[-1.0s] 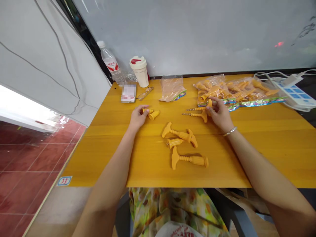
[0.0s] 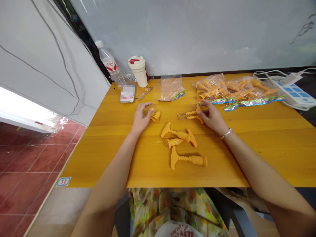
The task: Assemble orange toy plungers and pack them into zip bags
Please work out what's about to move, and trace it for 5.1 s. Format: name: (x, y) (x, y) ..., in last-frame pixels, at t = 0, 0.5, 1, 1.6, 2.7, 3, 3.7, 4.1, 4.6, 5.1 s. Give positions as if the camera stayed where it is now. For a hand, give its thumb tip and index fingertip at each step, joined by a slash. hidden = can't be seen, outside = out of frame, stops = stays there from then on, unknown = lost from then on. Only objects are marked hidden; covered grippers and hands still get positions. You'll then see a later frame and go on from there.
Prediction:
orange T-handle corkscrew: (195, 117) (190, 119) (187, 119) stops
orange T-handle corkscrew: (194, 112) (190, 115) (188, 115) stops
orange T-handle corkscrew: (169, 130) (169, 130) (169, 130) (173, 132) (181, 120) (184, 115) (188, 124) (205, 103) (198, 109) (192, 109)
orange plastic sleeve: (184, 136) (184, 136) (184, 136) (184, 136) (171, 124) (170, 119) (164, 121) (142, 106) (141, 109) (142, 109)
left hand: (153, 109)/(152, 104) (159, 117)/(159, 111) (174, 128)/(173, 118) (176, 136)/(186, 130) (179, 127)/(173, 118) (174, 124)/(177, 120) (165, 106)/(163, 117) (143, 105)/(140, 105) (145, 108)/(143, 109) (158, 111)/(155, 107)
right hand: (197, 111)/(200, 100) (196, 113)/(196, 105) (192, 116)/(192, 107) (194, 114)/(192, 106) (187, 121)/(183, 117) (191, 115)/(190, 115) (190, 129)/(189, 132) (204, 105)/(204, 104) (201, 108)/(201, 108) (199, 111)/(195, 103)

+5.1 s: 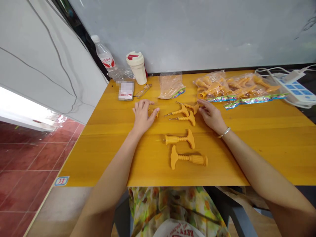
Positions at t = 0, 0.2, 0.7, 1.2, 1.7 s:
orange T-handle corkscrew: (187, 138) (187, 138) (184, 127) (184, 123) (184, 118)
orange plastic sleeve: (171, 140) (171, 140) (169, 131) (167, 122) (164, 121)
left hand: (157, 109)/(154, 105) (157, 113)/(156, 108) (182, 133)/(183, 121) (178, 124)/(176, 122) (176, 123)/(175, 120)
right hand: (199, 109)/(196, 101) (185, 126)/(182, 120) (183, 128)/(183, 126) (185, 128)/(181, 128) (201, 117)/(199, 105)

